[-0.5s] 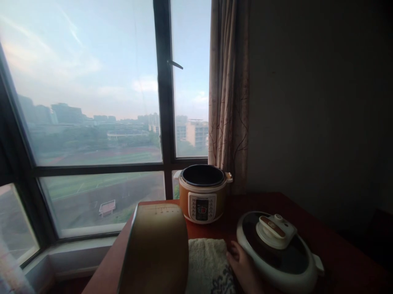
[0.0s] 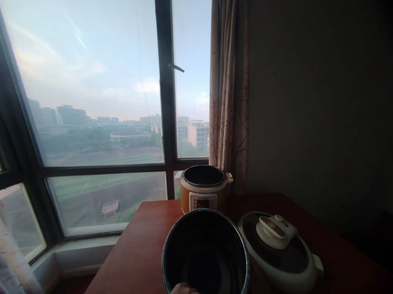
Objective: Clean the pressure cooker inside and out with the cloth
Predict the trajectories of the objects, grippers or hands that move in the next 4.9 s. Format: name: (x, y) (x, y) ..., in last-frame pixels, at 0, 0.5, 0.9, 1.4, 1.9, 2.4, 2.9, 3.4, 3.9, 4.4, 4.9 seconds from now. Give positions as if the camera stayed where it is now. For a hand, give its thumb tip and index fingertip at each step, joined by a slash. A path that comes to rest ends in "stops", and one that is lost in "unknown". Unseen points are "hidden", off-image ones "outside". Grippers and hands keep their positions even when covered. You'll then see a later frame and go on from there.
dark metal inner pot: hidden (205, 252) (205, 251) (208, 247) (206, 162) (207, 163) (206, 171) (206, 178) (206, 180) (207, 186) (206, 188)
orange and white pressure cooker body: (204, 191) (204, 191) (204, 191) (204, 191) (204, 191) (204, 191) (204, 191) (204, 191) (201, 203) (205, 214) (207, 219)
right hand: (238, 254)/(234, 250) (248, 236)/(239, 231) (246, 238)/(242, 228) (239, 241)/(237, 229) (235, 155)/(234, 147) (228, 155)/(226, 150) (225, 166)/(222, 164) (224, 175)/(222, 175) (226, 179)/(224, 178) (229, 184)/(226, 184) (229, 184)/(227, 185)

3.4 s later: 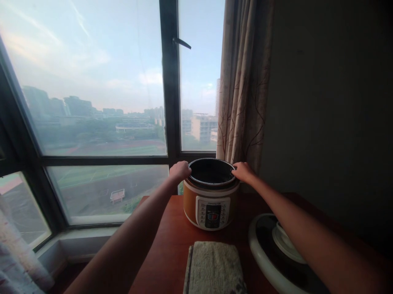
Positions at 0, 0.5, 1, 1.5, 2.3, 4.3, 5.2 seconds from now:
dark metal inner pot: (212, 173) (212, 176) (214, 183) (213, 185) (213, 184) hidden hidden
orange and white pressure cooker body: (211, 203) (214, 211) (220, 226) (221, 231) (215, 223) (212, 228) (212, 228)
pressure cooker lid with white handle: (290, 253) (290, 253) (290, 253) (290, 253) (295, 253) (211, 186) (216, 186)
left hand: (189, 170)/(190, 171) (190, 171)/(190, 172) (189, 175)/(189, 175) (188, 177)/(187, 175) (183, 225)/(181, 217) unknown
right hand: (234, 172)/(231, 171) (236, 175)/(233, 175) (240, 181)/(236, 181) (240, 181)/(237, 182) (278, 230)/(277, 220) (204, 163)/(209, 163) (208, 162)/(213, 162)

